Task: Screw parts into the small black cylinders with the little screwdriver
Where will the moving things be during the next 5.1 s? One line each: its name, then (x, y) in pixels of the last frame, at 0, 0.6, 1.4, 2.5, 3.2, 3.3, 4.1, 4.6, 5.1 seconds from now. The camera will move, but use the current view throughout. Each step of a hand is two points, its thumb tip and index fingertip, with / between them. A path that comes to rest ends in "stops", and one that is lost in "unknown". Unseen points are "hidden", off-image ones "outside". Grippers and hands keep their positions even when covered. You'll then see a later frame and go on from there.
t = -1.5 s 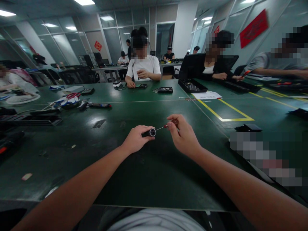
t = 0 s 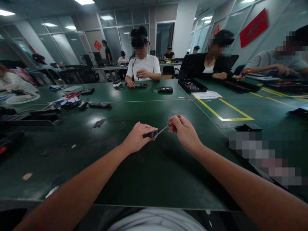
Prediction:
small black cylinder with silver rim: (151, 134) (147, 129) (147, 130) (147, 130) (147, 130) (148, 132) (148, 131) stops
left hand: (154, 137)/(158, 129) (152, 134)/(153, 126) (151, 135)/(153, 126) (152, 134)/(153, 126) (152, 135)/(154, 126) (152, 136)/(154, 127) (151, 136)/(154, 127) stops
right hand: (172, 115)/(169, 122) (169, 119)/(167, 120) (168, 121)/(165, 121) (167, 122)/(167, 120) (168, 120)/(165, 123) (171, 118)/(165, 125) (173, 114)/(170, 119) (167, 122)/(164, 123) (170, 121)/(165, 121)

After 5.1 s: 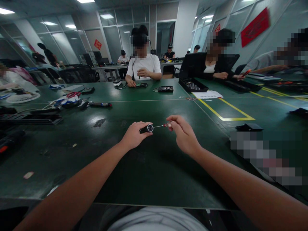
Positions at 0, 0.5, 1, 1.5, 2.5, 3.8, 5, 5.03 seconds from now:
right hand: (171, 121)/(166, 121) (169, 121)/(165, 122) (171, 120)/(166, 126) (176, 114)/(172, 121) (171, 118)/(167, 122) (168, 123)/(164, 124) (170, 118)/(168, 120) (170, 119)/(168, 121)

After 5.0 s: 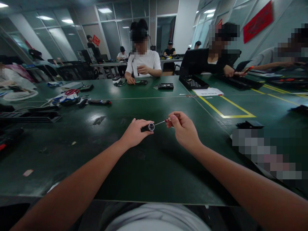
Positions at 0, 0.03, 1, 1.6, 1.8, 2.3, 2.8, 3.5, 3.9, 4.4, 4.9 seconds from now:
small black cylinder with silver rim: (148, 128) (148, 128) (147, 128) (147, 127) (148, 128) (148, 126) (148, 128) (149, 130) (149, 129) (149, 130) (145, 122)
left hand: (152, 132)/(154, 123) (152, 132)/(154, 124) (151, 131)/(153, 123) (150, 130)/(152, 122) (151, 131)/(153, 123) (151, 131)/(154, 122) (151, 132)/(154, 123) (152, 134)/(156, 125) (152, 134)/(155, 125) (152, 135)/(155, 126) (150, 126)/(149, 118)
right hand: (170, 115)/(168, 117) (170, 116)/(168, 118) (167, 123)/(163, 114) (166, 123)/(163, 118) (167, 121)/(166, 118) (177, 110)/(175, 119) (173, 113)/(170, 117) (171, 114)/(168, 119) (171, 115)/(168, 119) (171, 116)/(169, 121) (174, 113)/(172, 118)

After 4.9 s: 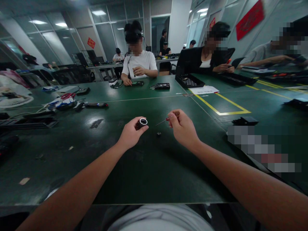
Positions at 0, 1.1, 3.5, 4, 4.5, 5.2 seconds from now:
small red-handled screwdriver: (166, 120) (169, 117) (162, 124) (161, 124) (162, 124) (168, 121)
small black cylinder with silver rim: (141, 123) (148, 127) hidden hidden hidden hidden
small black cylinder with silver rim: hidden hidden hidden hidden (68, 125) (145, 129)
left hand: (147, 127)/(146, 119) (157, 130)/(154, 131) unknown
right hand: (170, 113)/(168, 118) (172, 110)/(170, 116) (165, 116)/(163, 121) (164, 117)/(162, 121) (164, 117)/(162, 121) (171, 111)/(169, 118)

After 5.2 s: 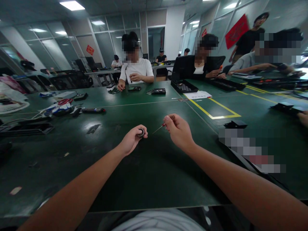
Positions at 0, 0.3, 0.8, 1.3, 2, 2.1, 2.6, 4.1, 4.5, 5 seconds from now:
small red-handled screwdriver: (162, 126) (157, 128) (156, 129) (156, 129) (154, 132) (154, 131) (153, 132) (157, 129) (156, 130) (160, 126)
left hand: (142, 132)/(146, 133) (147, 138)/(146, 133) (149, 138)/(148, 134) (150, 137)/(148, 134) (150, 138)/(149, 135) (150, 138)/(148, 134) (150, 136)/(148, 134) (150, 139)/(148, 136) (151, 141)/(150, 138) (147, 133)/(145, 126)
right hand: (165, 116)/(164, 123) (162, 122)/(160, 124) (158, 125)/(157, 126) (158, 125)/(158, 125) (157, 130)/(153, 124) (158, 131)/(154, 124) (156, 132)/(152, 128) (160, 125)/(159, 126) (158, 127)/(157, 128) (161, 123)/(160, 124)

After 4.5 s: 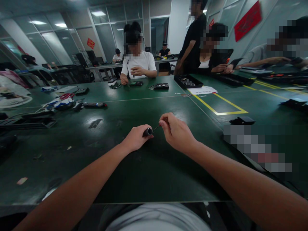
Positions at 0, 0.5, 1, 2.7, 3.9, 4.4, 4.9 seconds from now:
small red-handled screwdriver: (159, 125) (163, 121) (165, 119) (163, 119) (161, 121) stops
small black cylinder with silver rim: (148, 132) (142, 125) (150, 130) hidden hidden hidden hidden
left hand: (153, 136)/(152, 134) (150, 128)/(148, 121) (158, 134)/(155, 134) unknown
right hand: (161, 122)/(160, 123) (164, 117)/(163, 119) (167, 114)/(166, 115) (164, 117)/(163, 118) (162, 119)/(161, 119) stops

